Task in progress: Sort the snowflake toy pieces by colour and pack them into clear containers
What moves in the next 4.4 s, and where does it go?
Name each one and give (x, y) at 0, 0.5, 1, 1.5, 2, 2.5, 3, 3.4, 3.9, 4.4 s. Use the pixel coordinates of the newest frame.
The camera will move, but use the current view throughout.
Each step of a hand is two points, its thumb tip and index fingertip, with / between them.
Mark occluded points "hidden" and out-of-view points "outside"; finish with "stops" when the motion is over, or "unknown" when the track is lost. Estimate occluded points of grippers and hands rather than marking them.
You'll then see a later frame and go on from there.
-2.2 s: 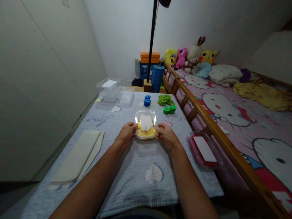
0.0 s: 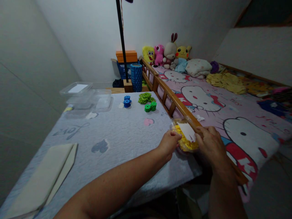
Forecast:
left hand: (182, 136)/(179, 136) (183, 135)/(179, 136) (162, 131)/(160, 132) (117, 127)/(117, 127) (103, 115)/(105, 110) (101, 103)/(104, 104) (105, 114)/(108, 114) (99, 109)/(102, 109) (100, 103)/(103, 104) (104, 105)/(106, 107)
right hand: (197, 133)/(195, 129) (193, 134)/(191, 131) (165, 132)/(161, 130) (134, 121)/(131, 120) stops

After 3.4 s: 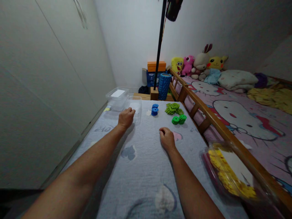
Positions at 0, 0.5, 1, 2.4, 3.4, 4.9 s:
clear hinged plastic container: (134, 108) (134, 104) (137, 107) (155, 134) (157, 129) (157, 129)
green snowflake piece: hidden hidden hidden hidden (175, 119) (155, 131)
left hand: (132, 114)/(133, 115) (133, 109)/(134, 110) (136, 111)/(137, 113) (146, 134)/(144, 132) (126, 130)/(124, 124) (151, 139)/(150, 134)
right hand: (162, 132)/(158, 131) (162, 132)/(158, 131) (162, 132)/(158, 131) (163, 128)/(164, 127) (176, 123)/(173, 115) (178, 120)/(175, 119)

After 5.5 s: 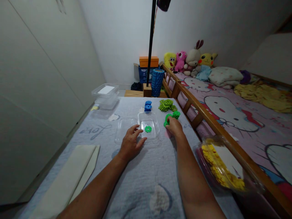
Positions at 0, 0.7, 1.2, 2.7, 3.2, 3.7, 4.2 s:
green snowflake piece: (167, 123) (156, 124) (152, 130) (152, 130) hidden hidden hidden
green snowflake piece: hidden hidden (174, 114) (151, 126) (151, 126) (151, 126) hidden
green snowflake piece: hidden hidden hidden (175, 113) (176, 114) (157, 116) (147, 126)
right hand: (168, 126)/(167, 122) (156, 123)/(156, 122) (174, 117)/(174, 110) (173, 115)/(173, 110) (176, 116)/(175, 113) (158, 118)/(156, 115) (154, 122)/(152, 118)

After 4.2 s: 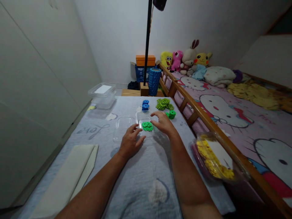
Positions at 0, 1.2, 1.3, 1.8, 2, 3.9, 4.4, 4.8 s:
clear container of yellow snowflake pieces: (216, 156) (220, 158) (218, 155) (212, 147) (213, 145) (193, 130) stops
left hand: (144, 136)/(143, 131) (207, 136)/(202, 136) unknown
right hand: (152, 121)/(150, 117) (176, 164)/(171, 158) (176, 162)/(171, 156) (195, 172)/(188, 166) (239, 165)/(232, 159) (197, 162)/(199, 149) (201, 165)/(198, 152) (202, 163)/(196, 151)

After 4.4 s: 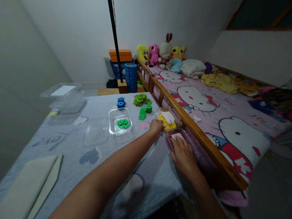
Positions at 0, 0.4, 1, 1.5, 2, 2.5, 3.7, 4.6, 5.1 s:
left hand: (165, 121)/(164, 122) (165, 120)/(163, 122) (163, 119)/(161, 121) (109, 119)/(108, 117) (115, 126)/(112, 123) (116, 126)/(115, 123) (117, 126)/(120, 125) (117, 126)/(119, 124) (117, 126)/(118, 124)
right hand: (173, 150)/(171, 140) (174, 149)/(169, 139) (169, 149)/(166, 137) (144, 132)/(141, 128) (141, 119)/(143, 115) (144, 116)/(144, 114) (143, 118)/(143, 114) (143, 114)/(139, 113) (144, 118)/(143, 115)

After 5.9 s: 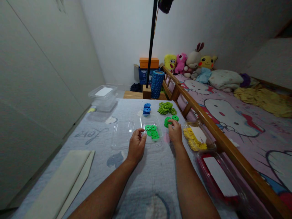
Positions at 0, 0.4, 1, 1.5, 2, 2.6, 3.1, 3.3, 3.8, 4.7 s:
green snowflake piece: hidden (167, 125) (163, 124) (154, 128) hidden hidden hidden hidden hidden hidden
green snowflake piece: hidden hidden hidden (165, 126) (165, 127) (160, 125) (153, 129) hidden hidden hidden
right hand: (169, 125)/(166, 122) (168, 128)/(166, 122) (163, 124)/(163, 121) (170, 126)/(166, 122) (166, 129)/(165, 128) (162, 124)/(162, 124) (168, 127)/(166, 119) (169, 127)/(166, 119) (169, 123)/(166, 121) (171, 123)/(173, 115)

